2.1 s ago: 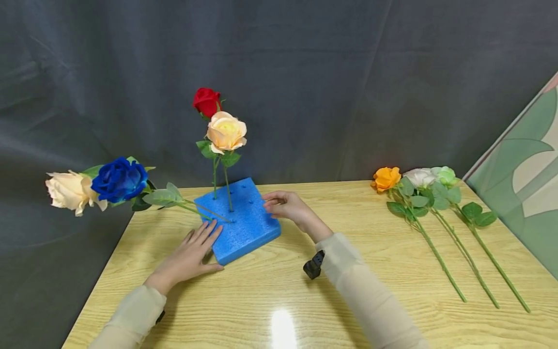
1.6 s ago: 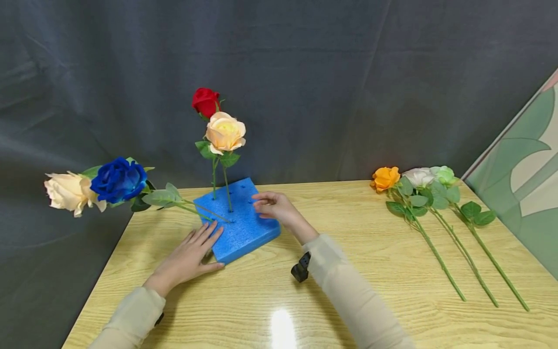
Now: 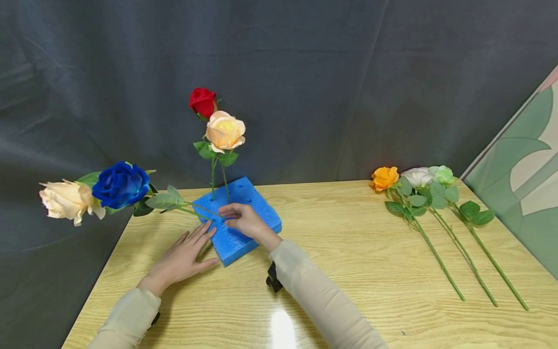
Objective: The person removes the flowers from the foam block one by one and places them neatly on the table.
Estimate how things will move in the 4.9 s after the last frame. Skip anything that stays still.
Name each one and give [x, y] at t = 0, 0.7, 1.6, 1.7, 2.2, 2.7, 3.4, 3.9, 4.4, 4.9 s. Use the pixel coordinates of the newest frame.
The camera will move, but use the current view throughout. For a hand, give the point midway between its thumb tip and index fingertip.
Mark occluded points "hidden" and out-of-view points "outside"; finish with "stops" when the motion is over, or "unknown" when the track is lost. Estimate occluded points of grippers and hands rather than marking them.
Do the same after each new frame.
blue rose: [153, 191] [161, 202] [220, 163] [221, 163] [269, 163] [272, 163] [282, 159] [282, 154] [302, 155] [323, 154]
right hand: [227, 217] [223, 218] [236, 208] [237, 207] [244, 203] [249, 202] [260, 200] [265, 194] [282, 190] [304, 194]

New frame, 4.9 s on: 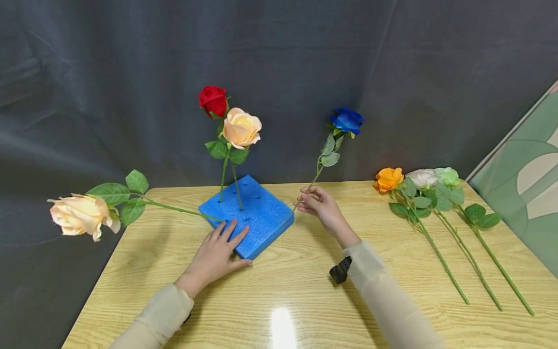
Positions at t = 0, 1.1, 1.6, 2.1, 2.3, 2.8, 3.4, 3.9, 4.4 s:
blue rose: [328, 155] [355, 163] [367, 170] [374, 185] [377, 190] [380, 196] [382, 201] [382, 205] [381, 208]
right hand: [307, 194] [352, 199] [371, 203] [382, 216] [386, 220] [392, 225] [394, 228] [398, 230] [398, 232]

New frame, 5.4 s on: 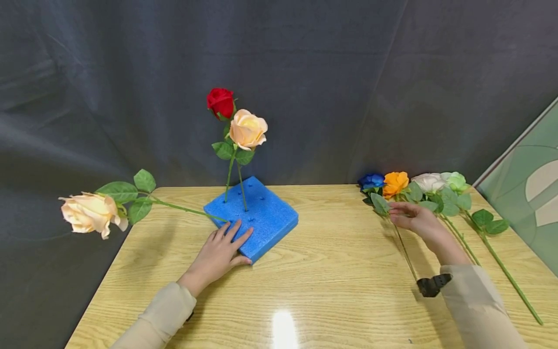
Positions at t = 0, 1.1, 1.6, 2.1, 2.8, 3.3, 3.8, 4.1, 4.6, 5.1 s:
red rose: [221, 103] [221, 103] [221, 103] [221, 103] [221, 103] [221, 103] [221, 103] [221, 103] [224, 105] [234, 106]
right hand: [395, 210] [348, 205] [332, 200] [318, 201] [284, 190] [264, 193] [255, 195] stops

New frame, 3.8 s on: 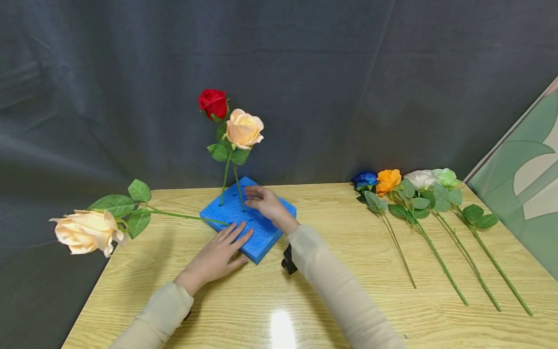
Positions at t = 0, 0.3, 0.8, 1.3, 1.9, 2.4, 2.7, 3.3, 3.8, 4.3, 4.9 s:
red rose: [214, 105] [214, 105] [216, 105] [227, 106] [276, 136] [291, 144] [296, 146] [325, 135] [339, 136] [352, 143] [362, 154]
right hand: [251, 195] [248, 195] [246, 195] [248, 194] [258, 191] [264, 185] [268, 184] [298, 173] [320, 183] [345, 185] [362, 190]

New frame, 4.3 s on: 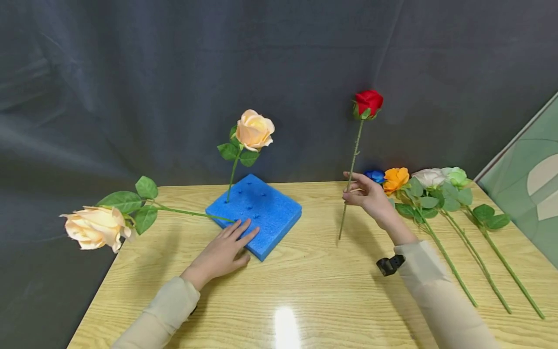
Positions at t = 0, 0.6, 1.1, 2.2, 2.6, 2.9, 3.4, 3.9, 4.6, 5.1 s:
red rose: [358, 141] [369, 152] [369, 169] [365, 197] [365, 202] [364, 205] [361, 209] stops
right hand: [351, 184] [369, 189] [377, 200] [377, 220] [375, 224] [375, 225] [375, 227] [375, 229] [375, 228] [377, 221]

